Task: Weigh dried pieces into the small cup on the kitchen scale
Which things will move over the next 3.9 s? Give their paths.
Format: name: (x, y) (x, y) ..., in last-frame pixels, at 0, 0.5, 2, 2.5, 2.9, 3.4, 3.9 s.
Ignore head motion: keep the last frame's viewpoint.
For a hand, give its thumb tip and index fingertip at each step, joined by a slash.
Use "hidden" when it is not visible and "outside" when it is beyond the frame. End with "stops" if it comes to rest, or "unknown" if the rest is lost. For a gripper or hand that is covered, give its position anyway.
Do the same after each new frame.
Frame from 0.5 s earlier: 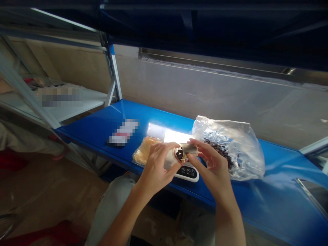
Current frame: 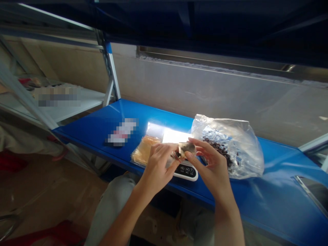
small metal cup: (187, 148) (191, 149) (192, 151) (194, 150) (191, 151) stops
left hand: (181, 156)/(182, 151) (183, 161)/(181, 147) (188, 161)/(188, 149) (189, 162)/(185, 148) (184, 158)/(184, 149) (186, 160)/(185, 147) (185, 157)/(183, 146)
right hand: (185, 152)/(187, 140) (189, 153)/(190, 141) (190, 155)/(191, 144) (193, 154)/(196, 146) (187, 154)/(192, 148) (191, 153)/(192, 147) (190, 151)/(190, 145)

